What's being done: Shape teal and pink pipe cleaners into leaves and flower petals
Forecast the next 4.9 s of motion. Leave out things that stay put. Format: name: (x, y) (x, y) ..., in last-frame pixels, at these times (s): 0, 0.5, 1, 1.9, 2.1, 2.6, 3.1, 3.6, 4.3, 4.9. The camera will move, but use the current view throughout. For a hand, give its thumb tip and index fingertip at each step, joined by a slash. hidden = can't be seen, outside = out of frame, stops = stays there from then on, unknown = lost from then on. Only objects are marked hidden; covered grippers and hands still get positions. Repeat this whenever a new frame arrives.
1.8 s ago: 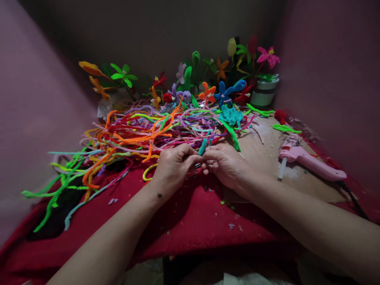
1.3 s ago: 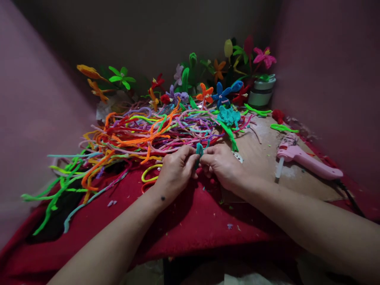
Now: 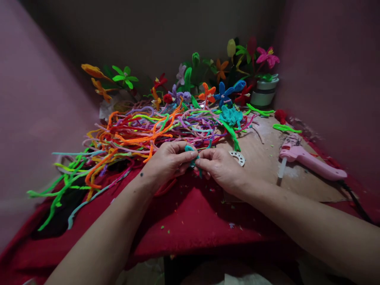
teal pipe cleaner petal: (191, 153) (188, 159) (193, 152) (190, 153) (189, 154) (192, 147) (195, 147) (198, 145) (202, 141) (207, 140)
left hand: (200, 153)/(196, 159) (195, 160)/(193, 165) (193, 146)/(192, 147) (196, 148)/(190, 158) (195, 146)/(189, 156) (198, 149)/(195, 155) (199, 157)/(195, 162) (201, 158)/(199, 162) (205, 155)/(202, 155) (210, 159)/(204, 163)
right hand: (196, 162)/(196, 169) (194, 167)/(197, 173) (196, 158)/(202, 164) (195, 160)/(197, 165) (199, 163)/(198, 165) (197, 154)/(200, 160) (195, 155)/(198, 158) (197, 153)/(200, 157) (199, 150)/(201, 149) (199, 150)/(205, 151)

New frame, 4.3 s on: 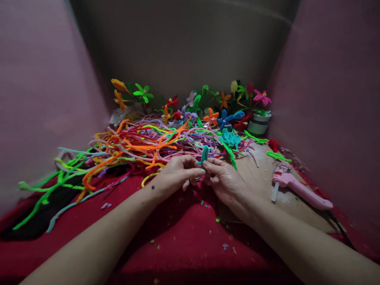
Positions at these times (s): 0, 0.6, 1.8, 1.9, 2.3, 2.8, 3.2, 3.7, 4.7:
teal pipe cleaner petal: (205, 155) (209, 155) (200, 168) (198, 166) (198, 169) (196, 169) (195, 170) (202, 161) (206, 162)
left hand: (206, 169)/(203, 169) (211, 173)/(204, 176) (201, 168)/(204, 174) (201, 167)/(203, 172) (202, 167)/(201, 173) (196, 157)/(200, 159) (199, 159)/(198, 167) (200, 164)/(195, 169) (195, 170)/(197, 174)
right hand: (202, 163)/(203, 163) (202, 163)/(206, 166) (197, 178)/(206, 181) (197, 179)/(206, 182) (195, 181)/(205, 184) (195, 179)/(205, 182) (194, 178)/(201, 182) (202, 170)/(205, 170) (198, 167)/(204, 172)

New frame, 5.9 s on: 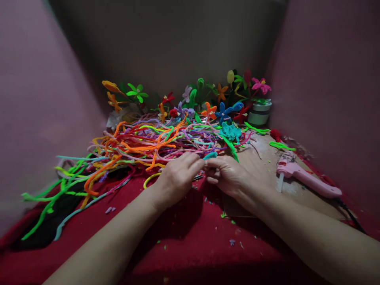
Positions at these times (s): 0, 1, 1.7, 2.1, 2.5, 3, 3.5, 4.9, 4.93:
teal pipe cleaner petal: (210, 157) (209, 159) (205, 159) (209, 157) (206, 158) (205, 155) (205, 152) (254, 95) (257, 93)
left hand: (202, 169)/(206, 169) (201, 173)/(200, 177) (193, 158)/(199, 172) (200, 168)/(194, 176) (201, 165)/(197, 174) (202, 163)/(197, 171) (202, 163)/(198, 173) (227, 127)/(222, 132) (228, 126)/(224, 131)
right hand: (204, 166)/(213, 166) (203, 165)/(210, 170) (199, 162)/(198, 168) (201, 162)/(203, 167) (200, 157)/(196, 157) (201, 156)/(199, 158) (201, 156)/(203, 163) (242, 107)/(243, 112) (246, 104)/(247, 109)

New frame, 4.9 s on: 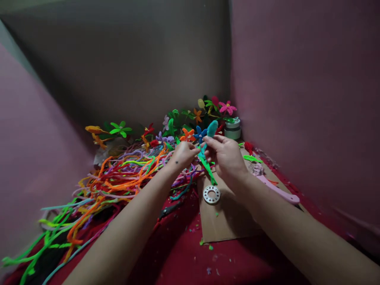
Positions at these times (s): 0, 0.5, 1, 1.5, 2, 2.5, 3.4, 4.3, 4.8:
teal pipe cleaner petal: (211, 130) (217, 143) (225, 134) (224, 135) (218, 140) (214, 145) (224, 138) (230, 135) (230, 135)
bunch of teal pipe cleaner petals: (207, 154) (207, 154) (211, 153) (210, 153) (202, 150) (207, 146) (212, 143) (216, 142) (217, 143)
left hand: (202, 153)/(198, 158) (202, 154)/(200, 157) (210, 152)/(205, 153) (208, 155)/(205, 154) (199, 153)/(195, 151) (211, 153)/(205, 147) (204, 150)/(199, 151) (198, 152)/(197, 155) (203, 149)/(201, 153)
right hand: (205, 140)/(207, 143) (211, 148)/(216, 151) (222, 140)/(219, 142) (221, 141)/(218, 143) (217, 146)/(215, 147) (208, 152)/(212, 153) (218, 145)/(218, 143) (224, 142)/(224, 142) (224, 142)/(225, 142)

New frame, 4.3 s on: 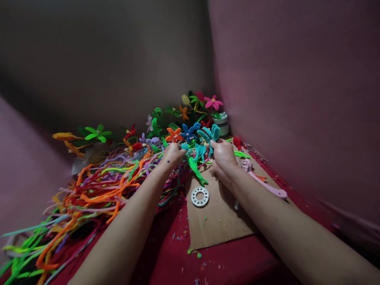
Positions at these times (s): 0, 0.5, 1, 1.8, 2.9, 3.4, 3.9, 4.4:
bunch of teal pipe cleaner petals: (202, 141) (203, 141) (202, 143) (198, 141) (195, 143) (191, 151) stops
left hand: (185, 153)/(184, 156) (190, 149)/(188, 153) (198, 158)/(197, 153) (194, 152)/(190, 155) (192, 151)/(186, 156) unknown
right hand: (209, 141)/(209, 141) (210, 140)/(210, 141) (210, 141)/(210, 140) (208, 141)/(209, 141) (207, 144)/(207, 144) (199, 145)/(198, 147) (212, 143)/(207, 139) (200, 145)/(202, 143)

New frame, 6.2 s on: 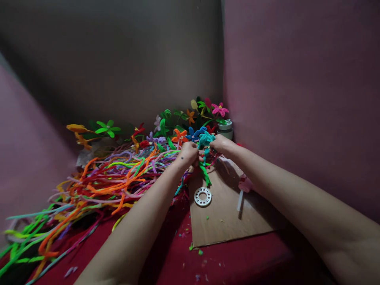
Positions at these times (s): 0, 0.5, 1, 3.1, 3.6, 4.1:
bunch of teal pipe cleaner petals: (205, 142) (209, 142) (209, 132) hidden hidden (201, 164)
green pipe cleaner leaves: (205, 173) (205, 173) (205, 173) (194, 168) (193, 171) (193, 173)
left hand: (200, 150)/(202, 151) (210, 158)/(207, 156) (204, 145)/(201, 150) (189, 175)/(196, 171) (191, 179)/(195, 175) (169, 181)/(175, 177)
right hand: (209, 148)/(209, 148) (210, 150)/(210, 149) (213, 141)/(211, 139) unknown

